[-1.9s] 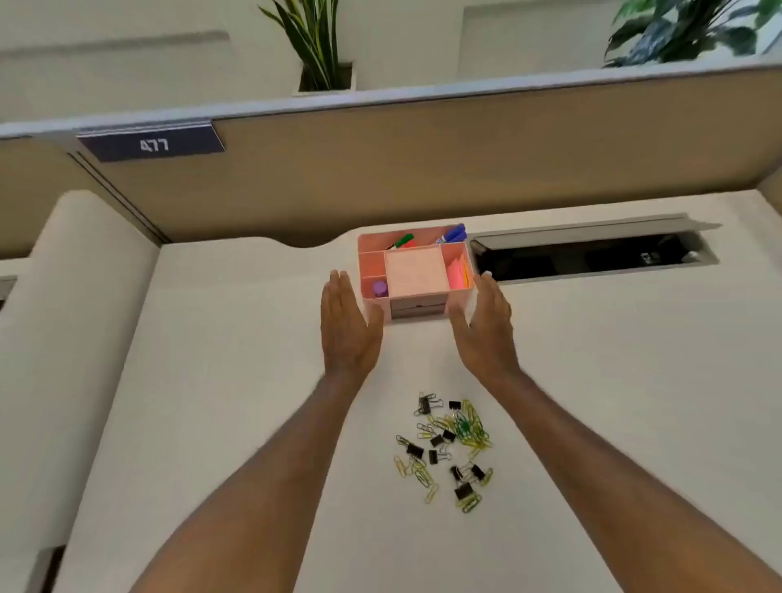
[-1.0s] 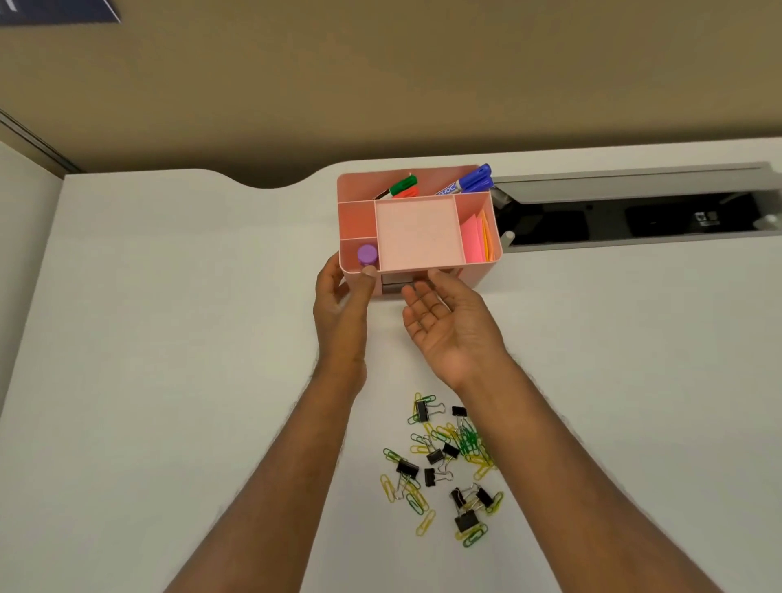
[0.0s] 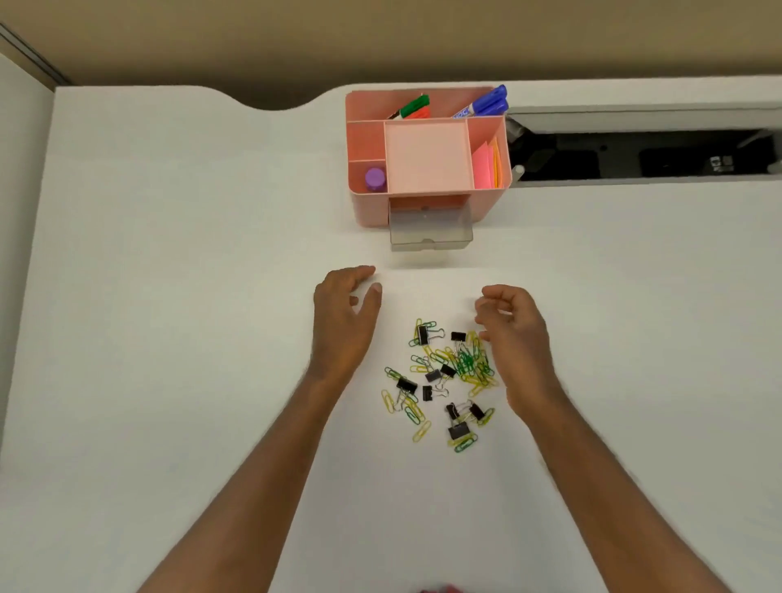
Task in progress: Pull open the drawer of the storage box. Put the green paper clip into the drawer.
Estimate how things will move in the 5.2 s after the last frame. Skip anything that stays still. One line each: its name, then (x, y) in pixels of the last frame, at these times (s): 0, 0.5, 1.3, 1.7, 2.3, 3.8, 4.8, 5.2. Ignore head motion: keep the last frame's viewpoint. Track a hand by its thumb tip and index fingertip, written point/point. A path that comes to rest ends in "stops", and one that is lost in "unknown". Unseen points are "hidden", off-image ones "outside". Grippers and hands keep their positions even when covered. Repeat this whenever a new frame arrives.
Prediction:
green paper clips: hidden hidden (460, 365) (451, 356) (400, 249) (426, 230) hidden hidden
yellow and green paper clips: (473, 362) (473, 362) (481, 371) (485, 367) (430, 230) (425, 235) hidden hidden
yellow paper clip: hidden hidden hidden hidden hidden hidden (381, 399) (389, 314)
yellow paper clip: hidden hidden hidden hidden hidden (456, 375) (468, 374) (465, 250)
left hand: (376, 293)/(373, 276) (416, 372)/(414, 356) (433, 385)/(449, 379) (443, 360)/(453, 353) (400, 254)/(405, 244) (421, 427)/(389, 383) (371, 394)/(384, 387) (377, 298)/(381, 294)
right hand: (486, 307)/(486, 297) (471, 384)/(475, 349) (496, 381)/(485, 375) (493, 370)/(486, 356) (446, 224)/(431, 220) (468, 386)/(458, 376) (476, 382)/(468, 374) (465, 250)/(457, 238)

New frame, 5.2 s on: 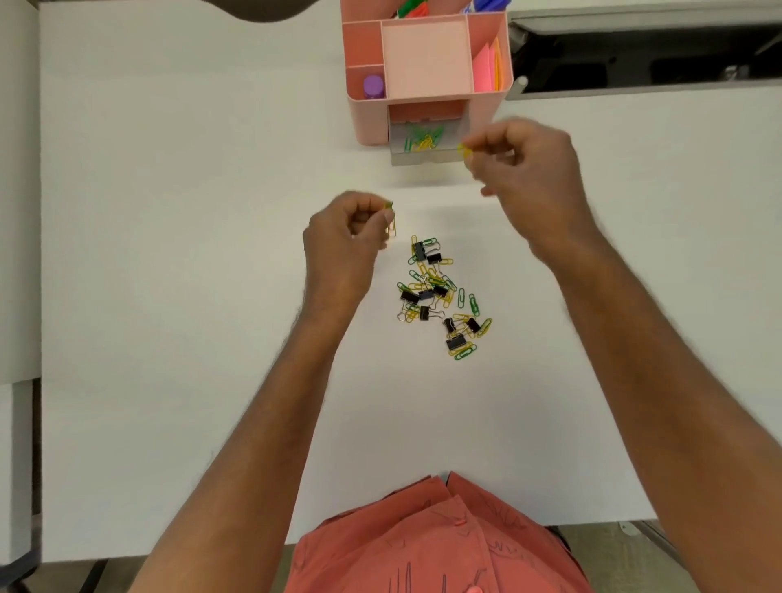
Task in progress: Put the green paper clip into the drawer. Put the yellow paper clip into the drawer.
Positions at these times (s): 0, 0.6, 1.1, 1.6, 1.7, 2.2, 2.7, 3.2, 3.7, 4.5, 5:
black binder clip: (409, 296) (409, 296) (409, 296) (410, 306) (401, 295) (394, 281) (386, 285) stops
black binder clip: (441, 291) (441, 291) (441, 291) (450, 295) (451, 300) (497, 277) stops
yellow and green paper clips: hidden hidden hidden hidden hidden hidden (416, 306) (417, 303) (407, 211) hidden hidden
yellow and green paper clips: hidden hidden hidden hidden hidden hidden (458, 302) (456, 299) (448, 133) hidden hidden
left hand: (380, 205)/(384, 200) (422, 109)/(420, 108) (417, 314)/(406, 287) (414, 312)/(407, 299) (406, 302)/(399, 287) (395, 293)/(396, 268) (415, 313)/(411, 293) (409, 307)/(411, 304) (399, 221)/(401, 214) (420, 197)/(422, 190) (419, 266)/(423, 244)
right hand: (466, 150)/(457, 138) (487, 171)/(481, 165) (454, 310)/(465, 282) (444, 308)/(447, 292) (447, 308)/(452, 296) (492, 277)/(503, 268) (457, 308)/(453, 291) (465, 305)/(458, 299) (462, 141)/(450, 132) (473, 233)/(464, 222) (442, 270)/(444, 259)

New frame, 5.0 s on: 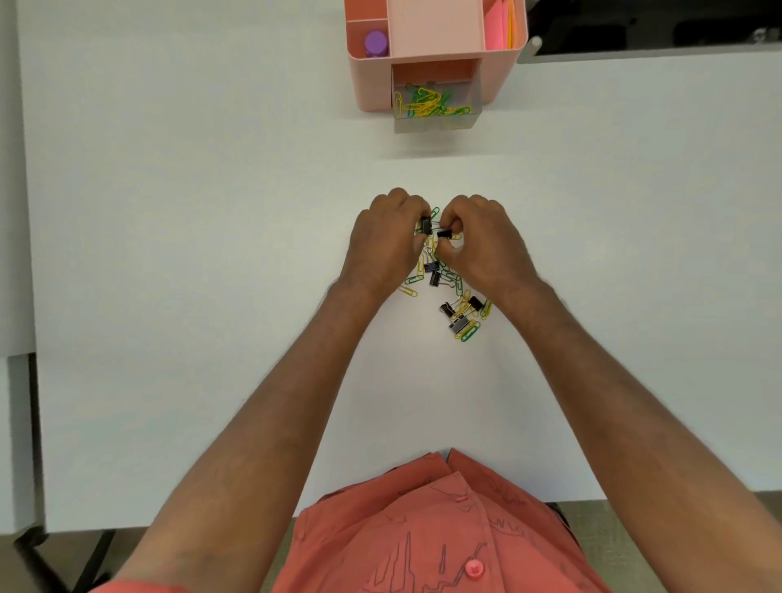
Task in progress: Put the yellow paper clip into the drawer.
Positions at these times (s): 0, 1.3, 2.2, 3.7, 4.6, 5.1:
black binder clip: (425, 225) (389, 196) stops
black binder clip: (445, 234) hidden hidden (488, 230) stops
yellow paper clips: hidden hidden (424, 247) (436, 79) hidden hidden
yellow paper clip: hidden hidden (449, 254) (437, 263) (459, 79) hidden
left hand: (420, 236)/(424, 213) (416, 251)/(426, 223) (407, 248)/(421, 243) (421, 75)/(428, 71) (405, 308)/(389, 275) (407, 294)/(399, 254)
right hand: (443, 241)/(445, 229) (444, 282)/(443, 241) (464, 265)/(459, 264) (457, 276)/(454, 269) (477, 87)/(467, 81) (459, 107)/(448, 103)

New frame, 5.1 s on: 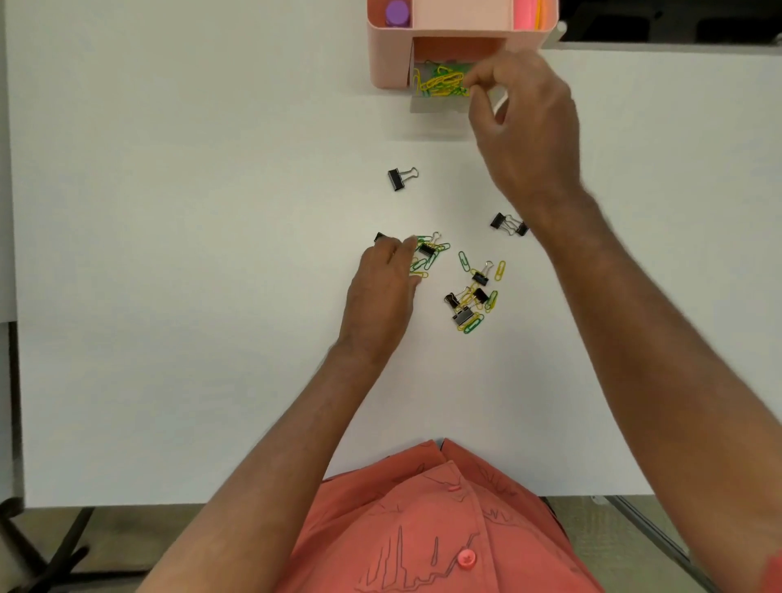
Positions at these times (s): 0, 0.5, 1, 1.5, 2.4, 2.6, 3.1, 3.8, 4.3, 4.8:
green and yellow paper clips: hidden (419, 252) (416, 261) (420, 247) (454, 73) hidden hidden hidden hidden hidden
green paper clip: hidden hidden hidden (446, 251) (466, 265) (469, 267) (506, 103) hidden hidden hidden
yellow and green paper clips: hidden hidden hidden hidden hidden hidden (417, 260) (424, 255) (422, 287) (428, 294)
left hand: (412, 282)/(406, 240) (405, 258)/(409, 252) (408, 268)/(410, 266) (410, 255)/(411, 254) (425, 72)/(435, 78) (442, 68)/(448, 66) (407, 281)/(404, 246) (415, 252)/(414, 252) (418, 293)/(420, 292) (431, 303)/(432, 298)
right hand: (484, 86)/(471, 82) (464, 273)/(476, 250) (462, 262)/(461, 256) (445, 252)/(448, 244) (473, 267)/(470, 259) (473, 271)/(470, 267) (513, 104)/(506, 95) (504, 230)/(493, 219) (473, 326)/(495, 283) (485, 312)/(487, 307)

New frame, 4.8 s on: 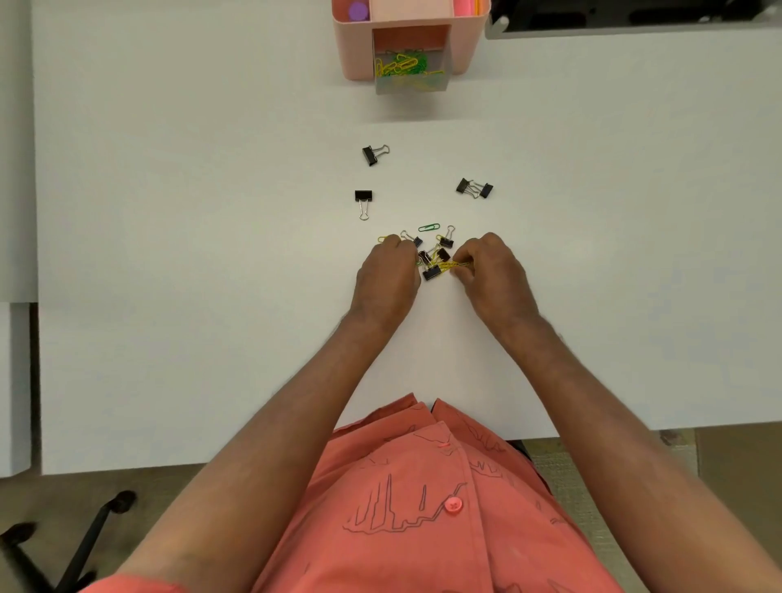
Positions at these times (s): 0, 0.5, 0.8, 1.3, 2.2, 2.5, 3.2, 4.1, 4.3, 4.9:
black binder clip: (446, 242) (446, 242) (446, 242) (446, 242) (446, 242) (446, 247) (479, 207) (467, 214) stops
black binder clip: (444, 254) (444, 254) (444, 254) (444, 254) (444, 254) (444, 254) (444, 254) (458, 205) (449, 200) (449, 200)
yellow and green paper clips: (455, 264) (464, 243) (437, 74) hidden hidden hidden hidden hidden hidden hidden
yellow and green paper clips: (402, 250) (407, 255) (389, 225) (384, 94) hidden hidden hidden hidden hidden hidden
left hand: (407, 261)/(409, 259) (404, 261)/(406, 262) (382, 231)/(386, 229) (377, 97)/(382, 92) (389, 257)/(393, 234) (388, 246)/(394, 241) (408, 238)/(417, 225) (409, 225)/(416, 223) (423, 225)/(425, 220) (416, 232)/(421, 232)
right hand: (457, 267)/(459, 262) (459, 243)/(462, 242) (433, 83)/(435, 82) (434, 29)/(429, 28) (437, 257)/(440, 231) (445, 256)/(443, 242) (477, 212)/(470, 204) (463, 214)/(463, 199) (457, 224)/(459, 207) (445, 261)/(446, 255)

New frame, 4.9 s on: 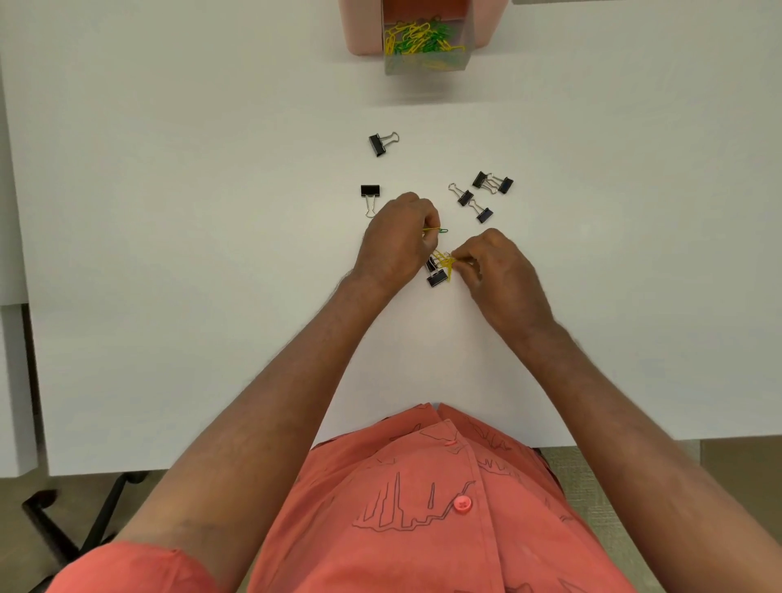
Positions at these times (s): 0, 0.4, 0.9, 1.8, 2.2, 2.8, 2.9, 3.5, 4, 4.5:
green and yellow paper clips: (436, 230) (425, 222) (424, 26) hidden hidden hidden hidden hidden hidden hidden
bunch of yellow paper clips: (448, 262) (446, 263) (452, 259) (458, 261) (473, 258) (477, 248) (493, 252) (502, 271) (489, 81) (421, 31)
left hand: (427, 232)/(433, 232) (422, 225)/(429, 217) (413, 44)/(421, 37) (441, 256)/(442, 234) (430, 247)/(433, 243) (467, 244)/(466, 240) (465, 249)/(462, 244) (491, 258)/(497, 259) (369, 49)/(362, 47) outside
right hand: (459, 265)/(459, 257) (468, 259)/(460, 252) (466, 263)/(460, 256) (463, 264)/(463, 262) (472, 266)/(472, 262) (485, 241)/(464, 239) (495, 237)/(480, 238) (510, 251)/(487, 252) (471, 95)/(465, 67) outside

